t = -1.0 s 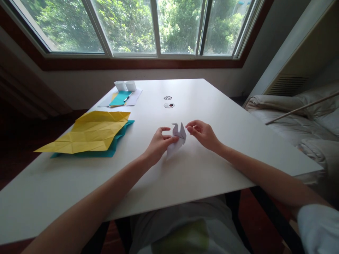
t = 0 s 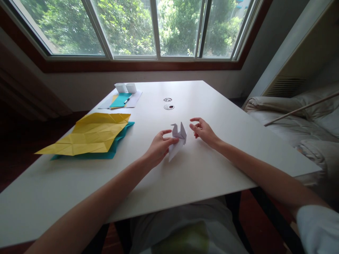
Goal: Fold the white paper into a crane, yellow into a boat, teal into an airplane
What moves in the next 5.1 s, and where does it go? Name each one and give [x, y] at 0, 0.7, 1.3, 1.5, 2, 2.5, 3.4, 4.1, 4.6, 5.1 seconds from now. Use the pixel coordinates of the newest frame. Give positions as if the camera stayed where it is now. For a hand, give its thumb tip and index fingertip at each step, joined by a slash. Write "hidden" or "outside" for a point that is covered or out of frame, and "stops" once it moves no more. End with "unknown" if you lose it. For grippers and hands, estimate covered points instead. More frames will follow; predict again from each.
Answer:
white paper crane: [179, 138] [185, 142] [187, 143] [198, 125] [213, 103] [215, 102] stops
yellow paper sheet: [92, 135] [92, 135] [92, 135] [92, 135] [92, 135] [92, 135] [92, 135] [90, 132] [91, 130] [153, 115]
left hand: [180, 138]/[173, 131] [179, 137]/[176, 138] [180, 139]/[178, 136] [176, 138]/[176, 136] [173, 139]/[175, 139] [173, 140]/[174, 140] [168, 135]/[170, 136] [127, 129]/[115, 129] [122, 124]/[118, 129] [160, 132]/[160, 135]
right hand: [189, 126]/[190, 123] [188, 134]/[189, 134] [188, 136]/[187, 136] [198, 120]/[197, 120] [212, 101]/[214, 102] [213, 98]/[214, 99] [220, 95]/[221, 93] [196, 130]/[194, 130] [196, 130]/[194, 131] [198, 125]/[196, 125]

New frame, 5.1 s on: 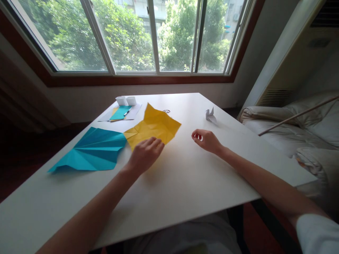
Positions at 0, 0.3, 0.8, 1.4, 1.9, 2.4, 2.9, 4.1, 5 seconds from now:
yellow paper sheet: [153, 129] [174, 148] [178, 155] [177, 164] [176, 164] [176, 161] [174, 156] [176, 149] [178, 158]
left hand: [159, 146]/[159, 148] [178, 167]/[178, 169] [166, 155]/[166, 145] [178, 164]/[174, 147] [156, 172]/[153, 144] [159, 143]/[158, 142] [158, 147]/[152, 135] [157, 147]/[157, 145] [158, 152]/[163, 154]
right hand: [195, 138]/[193, 138] [195, 137]/[192, 137] [191, 150]/[187, 147] [183, 164]/[176, 147] [203, 171]/[190, 141] unknown

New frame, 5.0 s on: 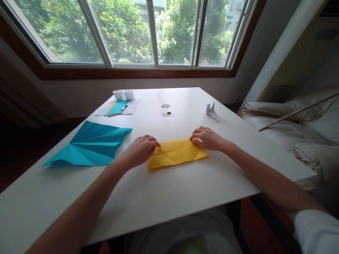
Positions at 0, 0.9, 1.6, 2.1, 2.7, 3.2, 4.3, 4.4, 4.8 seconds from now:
left hand: [156, 147]/[162, 149] [175, 163]/[177, 149] [154, 171]/[157, 151] [151, 166]/[152, 145] [149, 143]/[146, 137] [161, 148]/[160, 145] [152, 140]/[149, 137] [151, 138]/[149, 140] [157, 141]/[153, 132]
right hand: [193, 142]/[190, 142] [186, 165]/[178, 143] [204, 162]/[192, 140] [200, 164]/[185, 143] [191, 142]/[190, 143] [200, 130]/[198, 127] [195, 139]/[195, 131] [195, 141]/[195, 132] [194, 143]/[193, 133]

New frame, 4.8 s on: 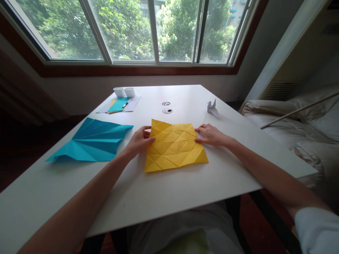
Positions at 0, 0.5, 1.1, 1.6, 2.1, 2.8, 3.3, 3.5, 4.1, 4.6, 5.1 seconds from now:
left hand: [157, 137]/[154, 129] [157, 137]/[157, 132] [156, 145]/[156, 143] [157, 144]/[164, 144] [178, 155]/[178, 142] [160, 162]/[160, 145] [154, 161]/[154, 142] [153, 159]/[154, 141] [145, 133]/[141, 134] [154, 151]/[151, 143] [152, 139]/[151, 140]
right hand: [194, 140]/[194, 130] [196, 140]/[193, 130] [200, 136]/[195, 139] [195, 138]/[193, 138] [182, 152]/[176, 141] [193, 157]/[186, 139] [203, 160]/[189, 137] [198, 152]/[188, 143] [197, 127]/[198, 126] [200, 138]/[194, 132] [200, 145]/[194, 136]

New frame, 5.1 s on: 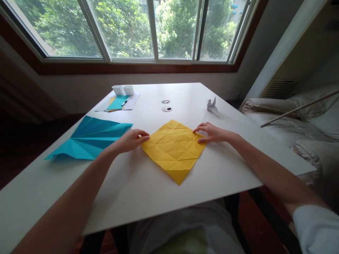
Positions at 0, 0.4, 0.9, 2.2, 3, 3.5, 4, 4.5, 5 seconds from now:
left hand: [150, 137]/[149, 138] [152, 140]/[152, 135] [154, 136]/[153, 131] [145, 139]/[148, 139] [176, 154]/[174, 142] [170, 154]/[161, 141] [166, 153]/[152, 140] [157, 144]/[152, 134] [149, 137]/[144, 127]
right hand: [199, 142]/[193, 134] [198, 142]/[192, 131] [198, 141]/[194, 131] [205, 133]/[201, 134] [180, 156]/[174, 142] [190, 152]/[186, 137] [202, 148]/[197, 137] [196, 147]/[191, 148] [196, 129]/[192, 124]

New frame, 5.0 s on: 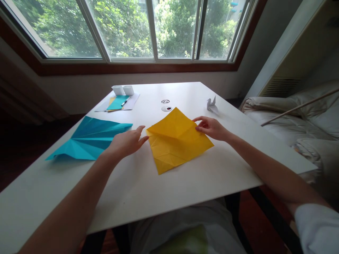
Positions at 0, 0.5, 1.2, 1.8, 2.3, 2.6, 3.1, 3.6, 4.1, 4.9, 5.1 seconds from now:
yellow paper sheet: [176, 140] [176, 141] [173, 143] [174, 144] [175, 143] [175, 141] [177, 138] [177, 137] [178, 147] stops
left hand: [149, 137]/[144, 127] [174, 157]/[175, 155] [157, 145]/[161, 143] [152, 140]/[149, 134] [153, 140]/[149, 136] [151, 140]/[148, 138] [149, 141]/[147, 141] [148, 141]/[147, 141] [146, 140]/[146, 141] [174, 154]/[175, 143] [174, 154]/[175, 143]
right hand: [196, 129]/[192, 124] [197, 135]/[190, 134] [191, 145]/[186, 147] [196, 136]/[193, 127] [197, 137]/[194, 127] [199, 136]/[199, 135] [203, 133]/[204, 133] [204, 133]/[204, 132] [205, 131]/[202, 133] [182, 153]/[176, 140] [182, 152]/[176, 139]

